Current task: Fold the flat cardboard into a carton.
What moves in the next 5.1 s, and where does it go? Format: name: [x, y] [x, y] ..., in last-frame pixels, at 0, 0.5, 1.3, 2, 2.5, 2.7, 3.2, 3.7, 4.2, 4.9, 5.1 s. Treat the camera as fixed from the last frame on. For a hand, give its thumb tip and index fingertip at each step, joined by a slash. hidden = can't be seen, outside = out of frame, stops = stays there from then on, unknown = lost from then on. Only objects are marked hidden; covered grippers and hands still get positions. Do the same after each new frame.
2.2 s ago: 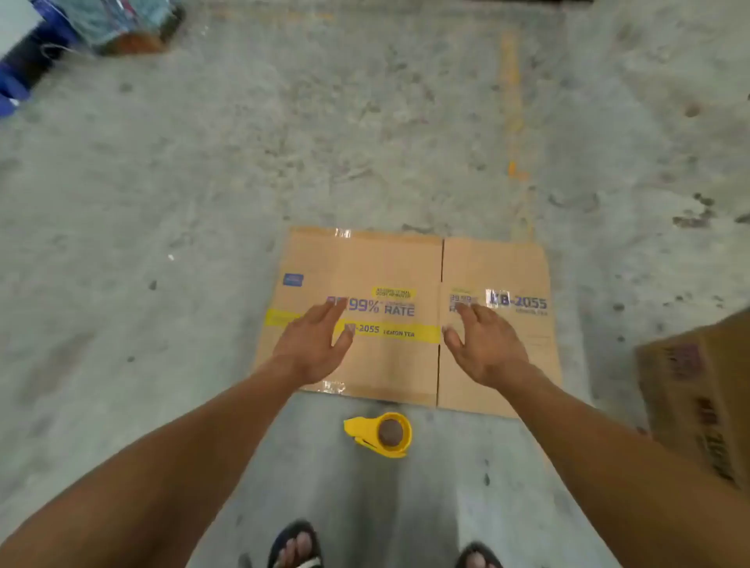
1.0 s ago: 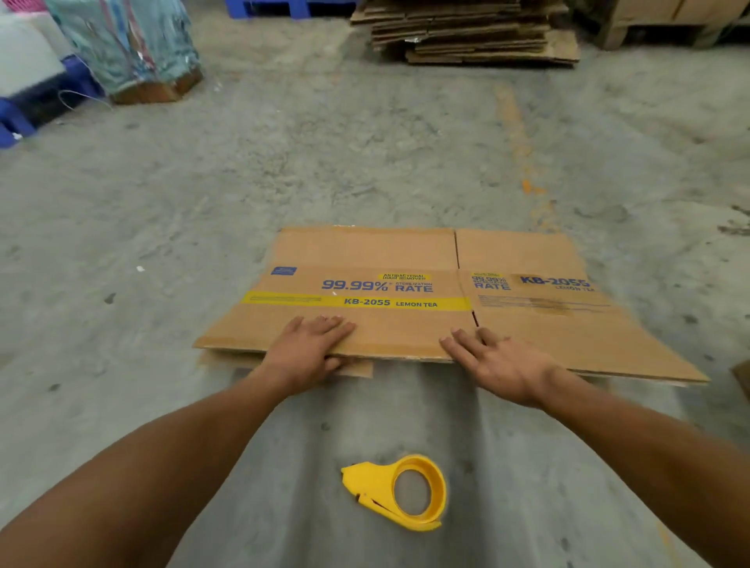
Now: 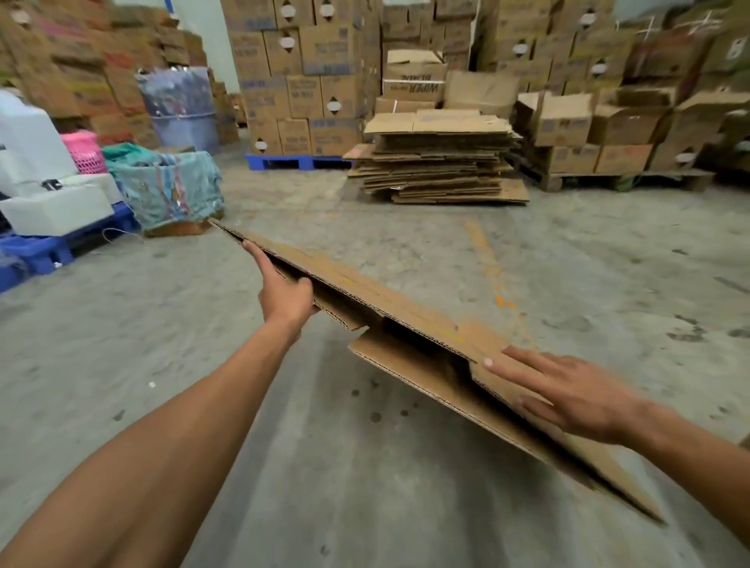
brown cardboard carton with yellow stripe: [428, 357] [405, 317] [424, 367] [445, 370] [442, 376] [442, 378] [437, 381] [446, 385] [444, 388] [450, 388] [453, 388]
left hand: [303, 282]/[244, 241] [310, 264]/[258, 210] [260, 258]/[273, 212] [308, 242]/[302, 222] [314, 232]/[319, 254] [288, 228]/[304, 240] [320, 237]/[318, 257] [383, 336]/[351, 354] [384, 367]/[382, 323] stops
right hand: [515, 391]/[487, 354] [513, 405]/[483, 374] [547, 264]/[538, 216] [550, 255]/[561, 240] [522, 328]/[534, 332] [543, 394]/[547, 395] [478, 262]/[470, 231] [477, 282]/[472, 278] [506, 335]/[511, 320] [502, 255]/[511, 224] [493, 275]/[508, 253]

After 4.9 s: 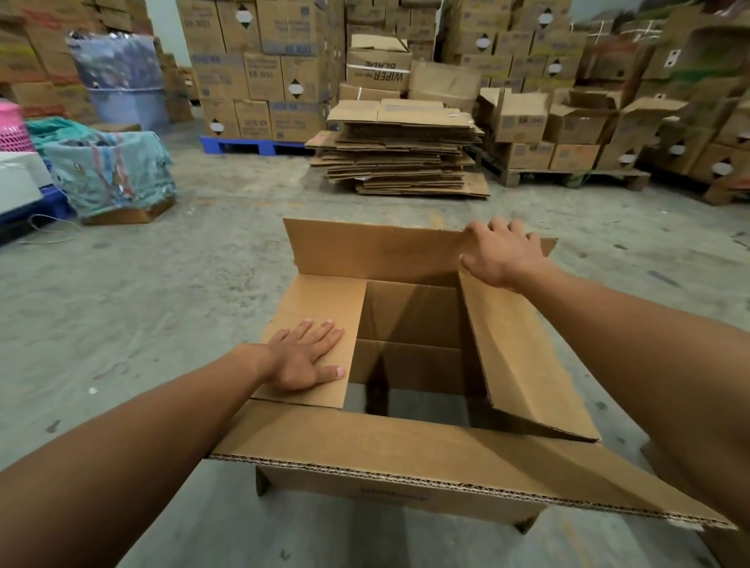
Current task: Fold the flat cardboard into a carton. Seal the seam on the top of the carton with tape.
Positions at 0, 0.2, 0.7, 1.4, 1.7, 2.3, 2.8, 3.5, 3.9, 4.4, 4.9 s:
brown cardboard carton with yellow stripe: [410, 386] [414, 387] [401, 399] [403, 390] [402, 391] [407, 403] [413, 421] [407, 417] stops
yellow tape dispenser with clear tape: outside outside outside outside outside outside outside outside outside [345, 428] [395, 338]
left hand: [344, 367]/[342, 326] [343, 366]/[341, 325] [377, 369]/[377, 370] [343, 332]/[346, 310] [314, 329]/[316, 306] [323, 344]/[310, 319] [324, 358]/[309, 325] [324, 359]/[310, 327] [323, 358]/[311, 327] [321, 370]/[314, 333] [323, 337]/[325, 324]
right hand: [461, 256]/[470, 225] [452, 276]/[467, 254] [442, 321]/[466, 321] [444, 333]/[457, 321] [467, 349]/[468, 319] [466, 351]/[472, 329] [408, 363]/[407, 337] outside outside [339, 414]/[297, 378] [386, 314]/[367, 294]

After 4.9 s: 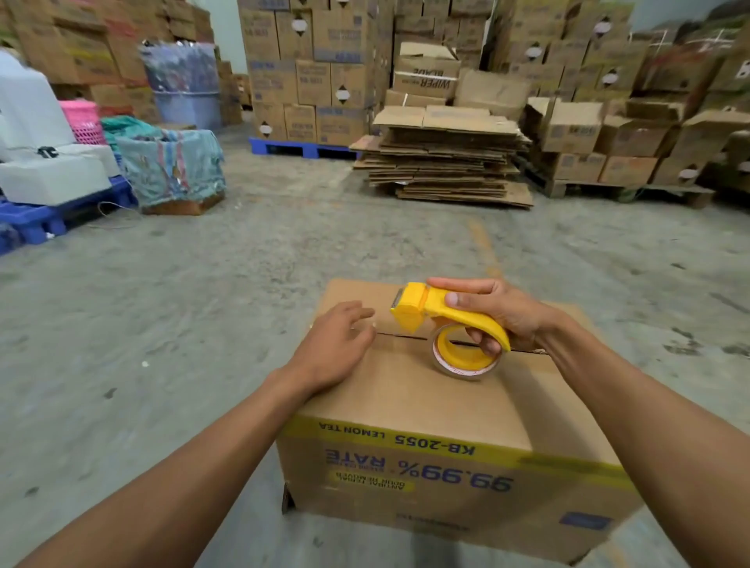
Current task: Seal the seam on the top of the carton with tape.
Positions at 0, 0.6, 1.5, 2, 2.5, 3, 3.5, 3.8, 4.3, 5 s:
yellow tape dispenser with clear tape: [455, 328] [476, 322] [475, 322] [466, 324] [439, 311] [426, 278] [425, 281] [410, 307] [419, 313] [429, 319]
left hand: [375, 325]/[376, 313] [410, 301]/[424, 320] [432, 309]/[432, 309] [414, 321]/[414, 327] [367, 304]/[371, 303] [362, 275]/[361, 276] [319, 274]/[321, 285] [309, 299]/[308, 308] [290, 310]/[289, 316] [309, 328]/[315, 337]
right hand: [447, 303]/[424, 284] [486, 284]/[457, 270] [486, 287]/[455, 274] [464, 288]/[433, 281] [427, 286]/[401, 272] [417, 257]/[390, 243] [408, 261]/[384, 250] [395, 290]/[374, 280] [397, 296]/[379, 289] [406, 303]/[386, 296]

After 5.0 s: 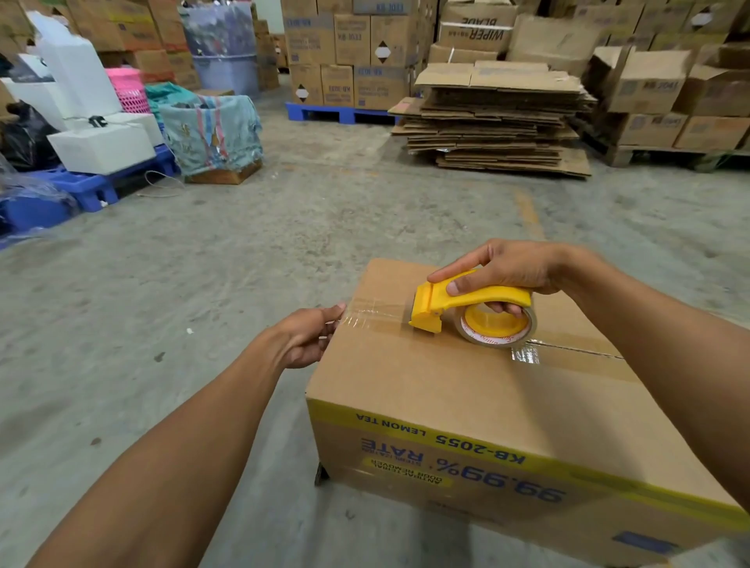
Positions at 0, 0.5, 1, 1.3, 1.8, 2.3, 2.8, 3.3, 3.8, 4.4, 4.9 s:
yellow tape dispenser with clear tape: [478, 310] [477, 310] [486, 312] [569, 327] [563, 326] [644, 343] [676, 348] outside outside outside outside
left hand: [345, 308]/[351, 319] [333, 290]/[328, 269] [411, 331]/[397, 290] [411, 333]/[400, 290] [475, 343]/[482, 299] [490, 350]/[482, 306] [561, 372]/[557, 319] [593, 376]/[573, 326] [674, 384]/[650, 332] [714, 409]/[645, 338] [722, 412]/[716, 365]
right hand: [452, 291]/[429, 281] [451, 290]/[430, 281] [458, 300]/[436, 286] [544, 313]/[512, 300] [528, 318]/[503, 306] [610, 329]/[571, 313] [640, 336]/[596, 322] [719, 344]/[666, 328] [744, 358]/[682, 338] outside outside/[727, 477]

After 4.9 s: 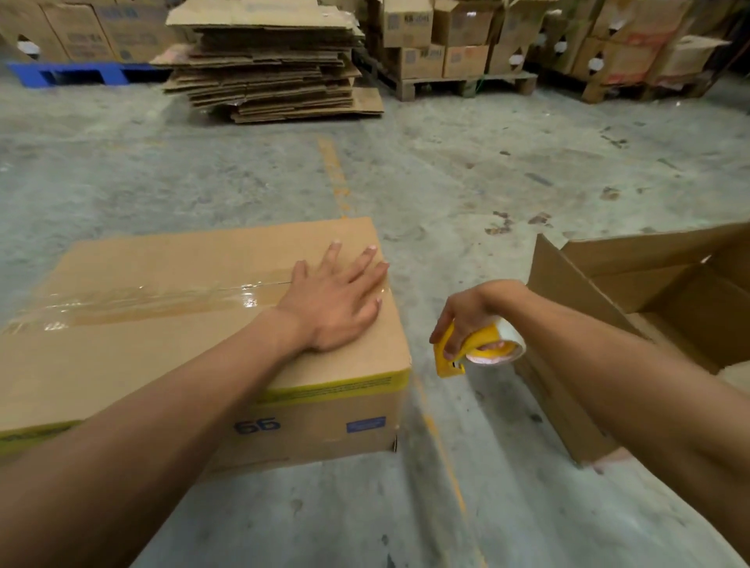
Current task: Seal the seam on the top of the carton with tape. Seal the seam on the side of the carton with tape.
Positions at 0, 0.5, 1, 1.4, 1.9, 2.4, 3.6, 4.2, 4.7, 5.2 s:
yellow tape dispenser with clear tape: [478, 344] [471, 287] [443, 223] [393, 228] [395, 236] [404, 243] [433, 283] [391, 263] [374, 278] [380, 297]
left hand: [382, 298]/[387, 259] [406, 295]/[389, 299] [365, 221]/[376, 234] [308, 166]/[331, 238] [331, 203]/[339, 234] [342, 228]/[342, 241] [323, 219]/[321, 220] [375, 195]/[375, 195] [362, 206]/[361, 207] [358, 221]/[358, 239]
right hand: [445, 359]/[431, 342] [434, 288]/[423, 272] [433, 178]/[417, 168] [407, 160]/[370, 158] [403, 180]/[370, 176] [410, 188]/[376, 182] [418, 247]/[398, 228] [376, 218]/[391, 208] [353, 235]/[366, 217] [351, 249]/[366, 232]

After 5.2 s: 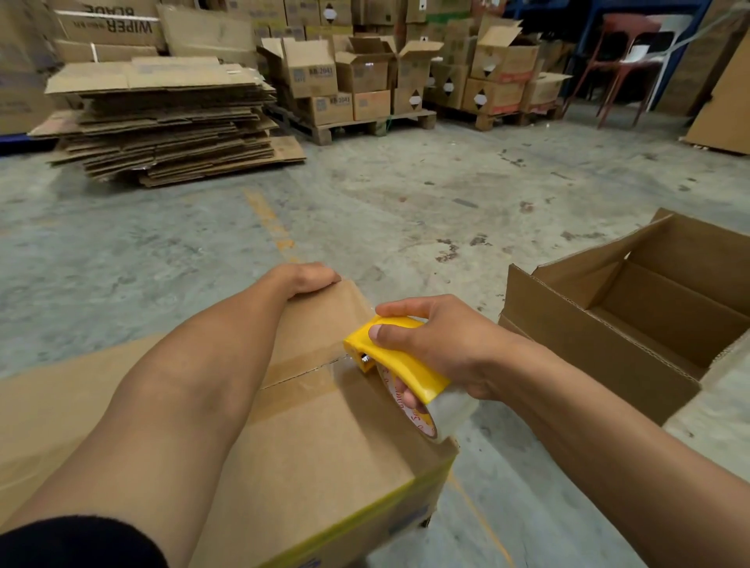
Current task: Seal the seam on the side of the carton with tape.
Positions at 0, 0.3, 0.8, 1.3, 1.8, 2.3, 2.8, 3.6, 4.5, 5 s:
yellow tape dispenser with clear tape: [408, 375] [401, 370] [416, 373] [447, 441] [453, 450] [506, 550] [493, 548] outside outside outside
left hand: [335, 283]/[339, 301] [335, 261]/[341, 274] [369, 307]/[385, 290] [369, 316]/[384, 292] [389, 373]/[415, 350] [384, 380]/[407, 349] [437, 413]/[460, 391] [451, 436]/[457, 385] [456, 449]/[473, 440] [456, 405]/[465, 377]
right hand: [368, 330]/[371, 304] [371, 331]/[373, 307] [380, 324]/[383, 333] [405, 380]/[399, 374] [410, 385]/[405, 390] [469, 494]/[460, 441] [467, 500]/[455, 447] [471, 494]/[454, 496] [488, 540]/[506, 560] [502, 533]/[510, 544]

